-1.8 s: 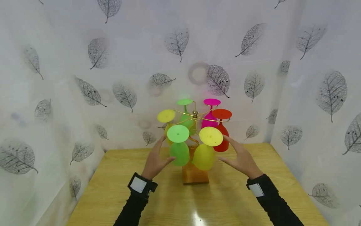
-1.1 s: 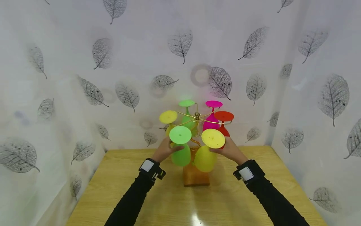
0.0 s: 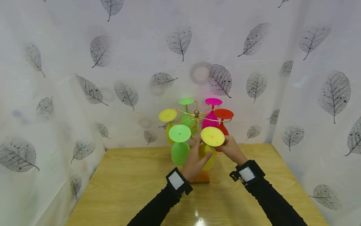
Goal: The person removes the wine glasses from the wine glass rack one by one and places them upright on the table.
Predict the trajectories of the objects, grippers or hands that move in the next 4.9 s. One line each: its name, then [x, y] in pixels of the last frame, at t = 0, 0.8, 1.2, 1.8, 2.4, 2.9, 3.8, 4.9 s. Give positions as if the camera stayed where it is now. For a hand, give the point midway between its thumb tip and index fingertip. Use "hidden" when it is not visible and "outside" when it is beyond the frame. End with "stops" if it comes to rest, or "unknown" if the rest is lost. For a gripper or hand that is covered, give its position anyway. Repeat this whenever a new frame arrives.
yellow plastic wine glass: [208, 153] [207, 154] [205, 151] [209, 147] [220, 150] [225, 157] [222, 176] [213, 162]
left hand: [209, 143] [207, 144] [204, 141] [209, 135] [221, 139] [225, 148] [225, 170] [217, 162]
right hand: [211, 142] [206, 141] [202, 136] [208, 132] [219, 136] [223, 144] [223, 153] [221, 157]

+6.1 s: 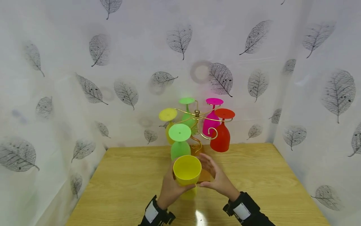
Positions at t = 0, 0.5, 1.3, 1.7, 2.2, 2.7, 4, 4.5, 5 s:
yellow plastic wine glass: [187, 176] [159, 160] [150, 149] stops
red plastic wine glass: [222, 133] [222, 133] [222, 133] [222, 133] [222, 133] [222, 133] [221, 132] [223, 136] [214, 135]
left hand: [189, 170] [158, 156] [148, 145] [146, 146] [163, 148] [208, 167] [204, 183] stops
right hand: [199, 167] [204, 165] [211, 163] [213, 164] [217, 162] [216, 162] [223, 120] [225, 123] [215, 122]

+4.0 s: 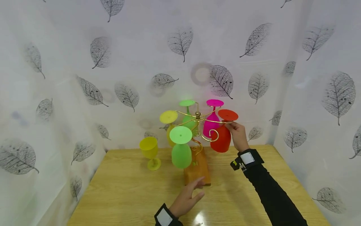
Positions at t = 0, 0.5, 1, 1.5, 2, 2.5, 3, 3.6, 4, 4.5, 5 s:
red plastic wine glass: [222, 134] [225, 137] [215, 136] [214, 132] [221, 131] [226, 133] [237, 140] [231, 163] [222, 173] [215, 181] [214, 184]
left hand: [205, 185] [207, 187] [206, 188] [205, 187] [206, 189] [206, 189] [206, 190] [205, 187] [202, 182] [213, 185] [216, 188]
right hand: [224, 122] [226, 125] [215, 123] [214, 119] [221, 119] [226, 120] [236, 127] [234, 146] [226, 155] [216, 161] [214, 164]

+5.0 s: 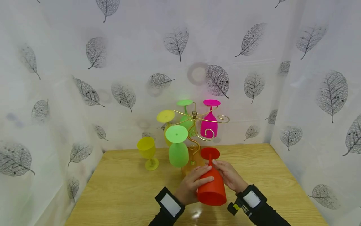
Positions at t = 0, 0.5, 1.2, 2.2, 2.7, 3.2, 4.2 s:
red plastic wine glass: [211, 182] [203, 173] [208, 176] [237, 150] [233, 145] stops
left hand: [212, 187] [207, 172] [211, 171] [203, 178] [202, 181] [201, 183] [202, 185]
right hand: [210, 163] [214, 169] [207, 167] [237, 142] [234, 137] [234, 138] [236, 142]

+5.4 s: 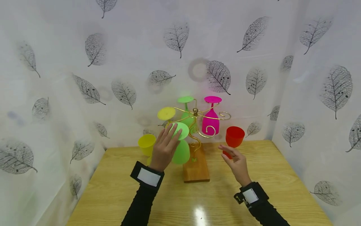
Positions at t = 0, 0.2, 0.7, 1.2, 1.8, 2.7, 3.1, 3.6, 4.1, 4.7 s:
green plastic wine glass: [181, 147] [181, 145] [177, 144] [180, 142] [189, 148] [203, 165] [214, 183] [215, 192] [215, 175] [210, 167]
left hand: [179, 135] [176, 135] [171, 129] [176, 125] [187, 131] [196, 146] [201, 153] [202, 159] [199, 168] [200, 174]
right hand: [222, 151] [222, 151] [222, 151] [224, 151] [224, 152] [223, 152] [222, 153] [221, 155] [220, 157] [214, 164]

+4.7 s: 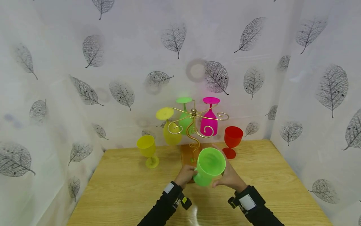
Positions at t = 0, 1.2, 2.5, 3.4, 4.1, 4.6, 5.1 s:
green plastic wine glass: [209, 167] [236, 159] [238, 157] stops
left hand: [199, 174] [195, 171] [195, 176] [190, 171] [172, 143] [180, 157] [181, 169]
right hand: [212, 163] [235, 153] [240, 152] [211, 155] [213, 151] [232, 120] [223, 100]

